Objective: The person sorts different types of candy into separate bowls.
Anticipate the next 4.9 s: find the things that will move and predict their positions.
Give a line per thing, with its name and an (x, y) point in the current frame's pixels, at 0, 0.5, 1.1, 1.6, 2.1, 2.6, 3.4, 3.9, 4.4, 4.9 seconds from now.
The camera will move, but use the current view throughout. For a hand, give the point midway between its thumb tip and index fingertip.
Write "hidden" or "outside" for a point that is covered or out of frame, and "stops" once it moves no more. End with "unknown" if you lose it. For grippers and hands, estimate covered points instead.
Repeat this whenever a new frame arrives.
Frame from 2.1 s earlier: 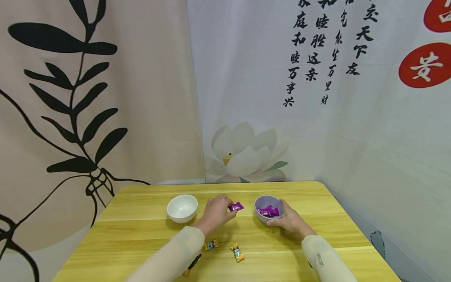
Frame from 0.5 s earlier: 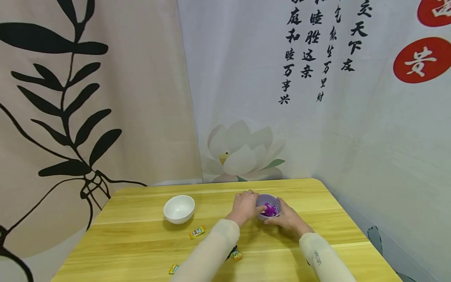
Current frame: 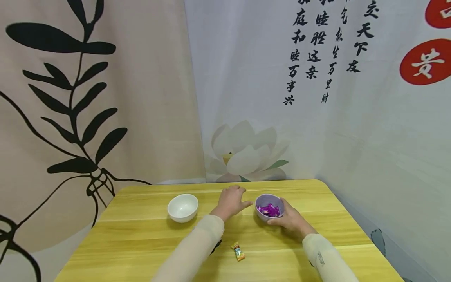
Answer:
left hand: (244, 197) (220, 189) (180, 195) (176, 206) stops
right hand: (268, 209) (269, 208) (269, 209) (271, 209) (263, 195) (216, 211) (181, 255) (175, 266) (175, 273) (177, 272)

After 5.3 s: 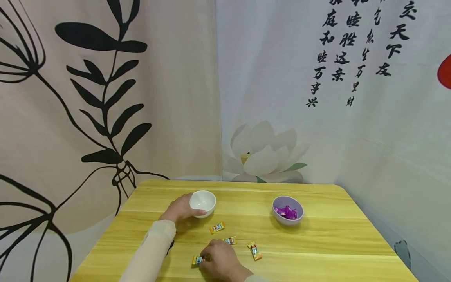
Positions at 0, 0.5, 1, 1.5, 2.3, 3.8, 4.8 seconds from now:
yellow wrapped candy: (199, 260) (211, 238) (221, 213) (215, 204) (200, 207) stops
right hand: (197, 261) (206, 239) (217, 214) (213, 205) (206, 201) (247, 238) (252, 250)

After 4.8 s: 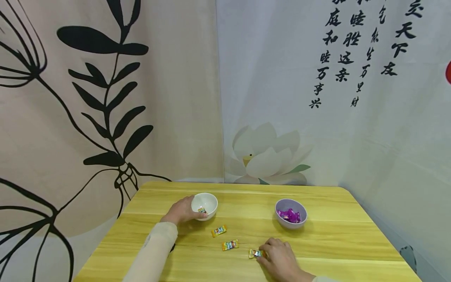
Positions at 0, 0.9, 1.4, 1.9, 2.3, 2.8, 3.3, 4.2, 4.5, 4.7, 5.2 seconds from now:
yellow wrapped candy: (256, 254) (255, 251) (252, 241) (248, 232) (243, 223) (235, 213) (224, 206) (211, 205) (204, 210) stops
right hand: (254, 254) (252, 251) (249, 242) (244, 233) (239, 224) (232, 214) (220, 208) (207, 204) (209, 202) (213, 202) (221, 205)

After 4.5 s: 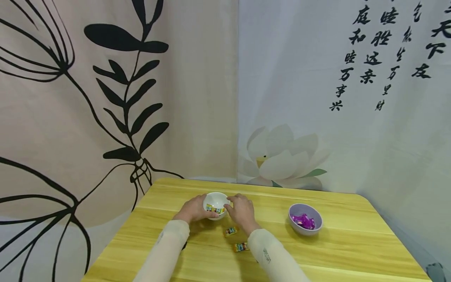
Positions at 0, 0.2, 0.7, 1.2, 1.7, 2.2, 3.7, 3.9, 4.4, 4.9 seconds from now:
yellow wrapped candy: (241, 247) (241, 247) (241, 247) (241, 247) (241, 247) (240, 247) (240, 247) (239, 245) (240, 236) (239, 221)
right hand: (221, 202) (225, 202) (233, 206) (239, 218) (239, 233) (240, 243) (239, 247) (239, 246) (238, 236) (238, 222)

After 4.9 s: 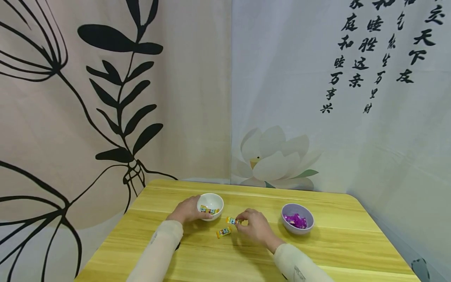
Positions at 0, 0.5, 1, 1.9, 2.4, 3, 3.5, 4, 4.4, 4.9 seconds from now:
yellow wrapped candy: (233, 222) (228, 208) (218, 204) (213, 210) (213, 210) (213, 210) hidden hidden hidden hidden
yellow wrapped candy: (223, 233) (223, 233) (223, 233) (223, 233) (223, 233) (224, 232) (224, 232) (229, 231) (233, 228) (233, 220)
right hand: (232, 222) (227, 210) (217, 206) (220, 202) (225, 214) (223, 227) (223, 231) (227, 228) (230, 224) (230, 217)

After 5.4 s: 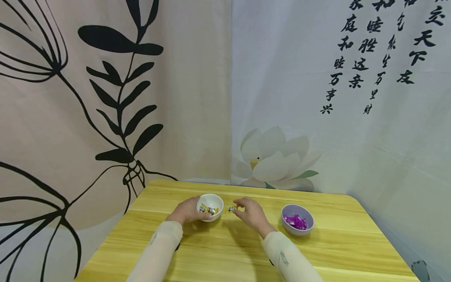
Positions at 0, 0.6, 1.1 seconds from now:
yellow wrapped candy: (233, 208) (223, 206) (206, 209)
right hand: (229, 206) (217, 203) (209, 205)

